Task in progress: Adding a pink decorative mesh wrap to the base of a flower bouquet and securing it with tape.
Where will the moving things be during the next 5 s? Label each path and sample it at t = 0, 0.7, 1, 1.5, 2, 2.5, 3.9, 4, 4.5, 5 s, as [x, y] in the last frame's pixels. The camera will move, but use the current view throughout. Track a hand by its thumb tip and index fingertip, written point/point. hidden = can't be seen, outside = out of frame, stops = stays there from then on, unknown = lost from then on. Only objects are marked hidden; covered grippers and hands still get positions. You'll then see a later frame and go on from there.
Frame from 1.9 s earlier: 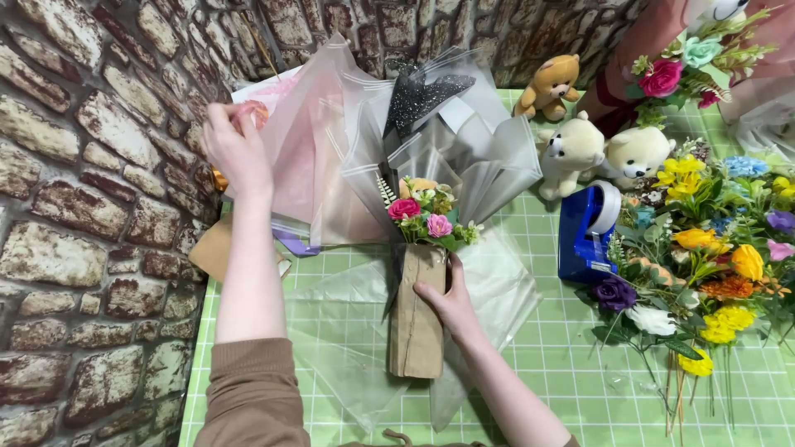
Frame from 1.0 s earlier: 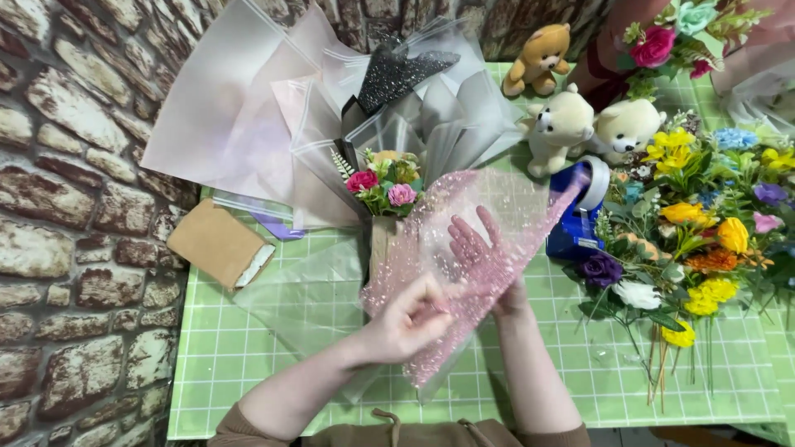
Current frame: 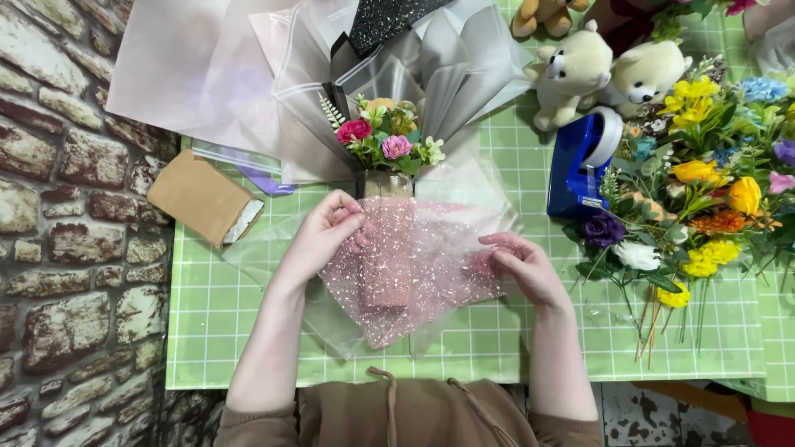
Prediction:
pink glitter mesh: [416, 261] [479, 203] [403, 244] [400, 274] [407, 278] [403, 276] [399, 263] [398, 260] [394, 248] [393, 240]
left hand: [362, 219]/[362, 212] [310, 230]/[317, 206] [313, 267]/[323, 260] [320, 296]/[327, 294] [381, 272]/[395, 256] [376, 258]/[387, 239] [368, 243]/[369, 247] [365, 237]/[367, 242] [350, 221]/[349, 219] [427, 304]/[415, 278]
right hand: [493, 254]/[487, 238] [570, 251]/[574, 241] [487, 273]/[483, 264] [471, 281]/[467, 275] [461, 285]/[462, 252] [438, 259]/[440, 249] [456, 254]/[454, 255] [466, 251]/[464, 238] [468, 293]/[478, 247] [476, 285]/[479, 249]

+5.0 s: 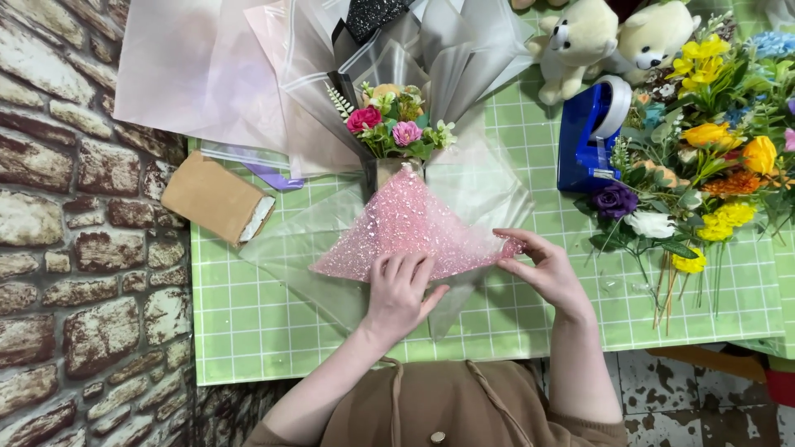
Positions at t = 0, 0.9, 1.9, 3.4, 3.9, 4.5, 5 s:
left hand: [449, 287]/[435, 263] [430, 263]/[424, 258] [436, 262]/[430, 242] [373, 226]/[372, 214] [370, 230]/[366, 212] [361, 232]/[362, 210] [386, 231]/[362, 207]
right hand: [496, 265]/[496, 230] [441, 184]/[450, 181] [441, 249]/[441, 241] [427, 274]/[422, 267] [423, 248]/[428, 224] [414, 243]/[422, 216] [411, 243]/[421, 213]

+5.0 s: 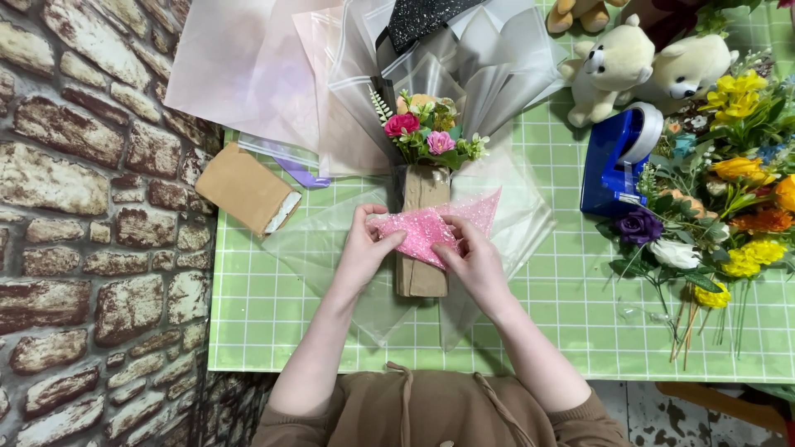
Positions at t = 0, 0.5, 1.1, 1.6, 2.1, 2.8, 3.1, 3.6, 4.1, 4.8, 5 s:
pink glitter mesh: [429, 230] [428, 227] [457, 227] [472, 225] [447, 233] [427, 235] [432, 236] [441, 230] [423, 247] [443, 216] [451, 222]
left hand: [406, 235]/[384, 209] [399, 231]/[381, 212] [408, 227]/[398, 206] [435, 248]/[434, 228] [448, 226]/[434, 198] [432, 219]/[429, 200] [440, 218]/[431, 206] [443, 223]/[435, 200] [433, 239]/[430, 228] [439, 245]/[449, 233] [449, 251]/[455, 239]
right hand: [429, 248]/[442, 220] [446, 251]/[459, 230] [483, 245]/[479, 232] [482, 244]/[477, 231] [462, 248]/[459, 233] [475, 253]/[472, 252] [474, 250]/[466, 247] [464, 250]/[468, 237] [462, 258]/[464, 252] [454, 267]/[467, 249] [472, 267]/[472, 254]

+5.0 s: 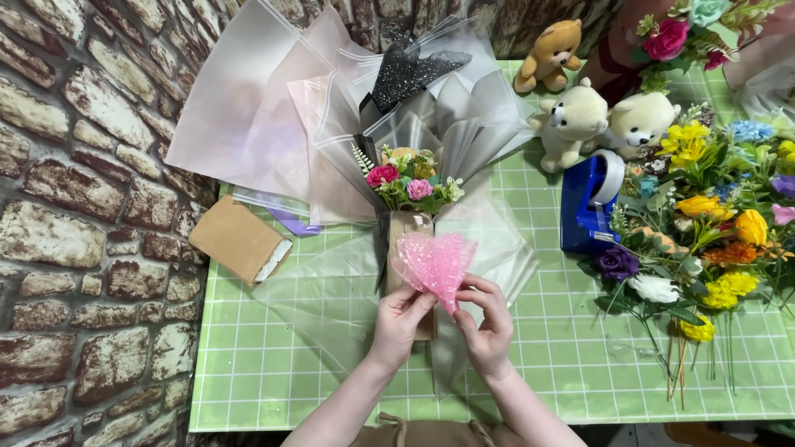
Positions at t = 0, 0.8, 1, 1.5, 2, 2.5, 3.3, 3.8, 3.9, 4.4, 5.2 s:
pink glitter mesh: [435, 264] [444, 262] [439, 264] [432, 265] [450, 274] [441, 270] [437, 272] [436, 272] [438, 272] [445, 272] [455, 266]
left hand: [434, 293]/[440, 281] [420, 290]/[419, 261] [430, 288]/[428, 269] [415, 293]/[396, 271] [437, 295]/[438, 279] [438, 294]/[424, 267] [437, 287]/[422, 262] [426, 291]/[439, 284] [429, 301]/[436, 301] [441, 297]/[424, 251] [444, 296]/[438, 268]
right hand: [457, 308]/[456, 295] [464, 293]/[474, 285] [462, 295]/[483, 276] [457, 292]/[477, 261] [459, 291]/[456, 278] [462, 298]/[456, 279] [451, 297]/[461, 271] [452, 295]/[457, 265] [453, 293]/[457, 268] [458, 290]/[463, 270] [465, 291]/[467, 264]

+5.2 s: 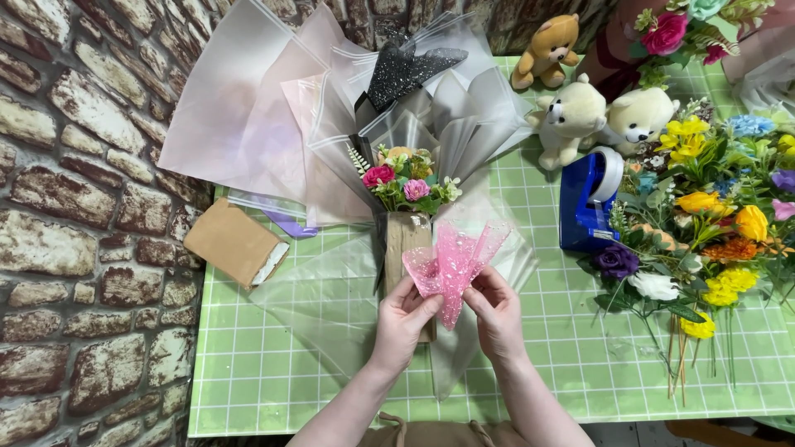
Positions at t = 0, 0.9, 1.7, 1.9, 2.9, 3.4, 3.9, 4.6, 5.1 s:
pink glitter mesh: [453, 267] [444, 273] [452, 270] [449, 269] [417, 230] [416, 233] [437, 240] stops
flower bouquet in gray wrap: [409, 185] [409, 185] [409, 185] [409, 185] [409, 185] [413, 180] [432, 186] stops
left hand: [443, 298]/[437, 269] [430, 291]/[445, 293] [425, 283]/[421, 277] [428, 285]/[414, 283] [400, 252]/[379, 234] [405, 255]/[380, 233] [427, 266]/[403, 243] [418, 238]/[395, 216] [422, 242]/[396, 223]
right hand: [464, 292]/[466, 265] [454, 293]/[454, 271] [467, 291]/[467, 271] [460, 293]/[459, 271] [419, 246]/[425, 242] [419, 248]/[446, 224] [444, 259]/[471, 235] [440, 260]/[433, 246] [442, 262]/[435, 248]

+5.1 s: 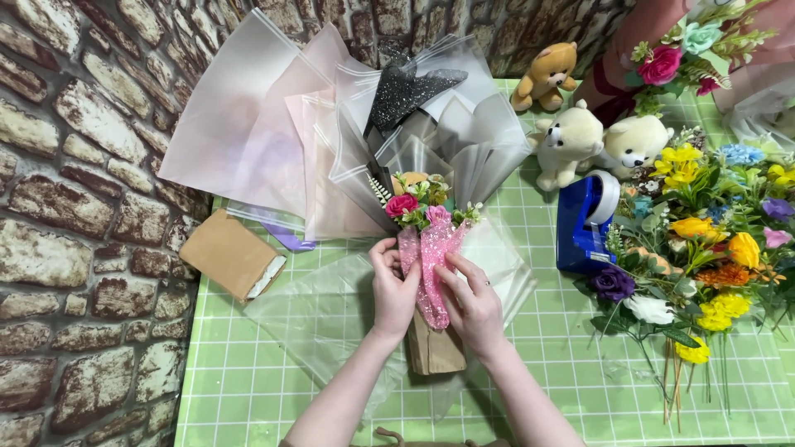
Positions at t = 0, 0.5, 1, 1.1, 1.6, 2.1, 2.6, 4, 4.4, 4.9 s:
left hand: [421, 262]/[396, 242] [421, 260]/[401, 236] [422, 228]/[436, 213] [431, 231]/[438, 205] [422, 260]/[424, 251] [441, 287]/[442, 269] [435, 286]/[443, 260] [441, 288]/[449, 262] stops
right hand: [441, 283]/[434, 269] [432, 287]/[431, 264] [428, 295]/[429, 265] [428, 294]/[430, 265] [422, 294]/[425, 264] [477, 259]/[463, 243] [489, 218]/[463, 228] [456, 243]/[476, 223] [461, 231]/[479, 229] [465, 246]/[459, 239]

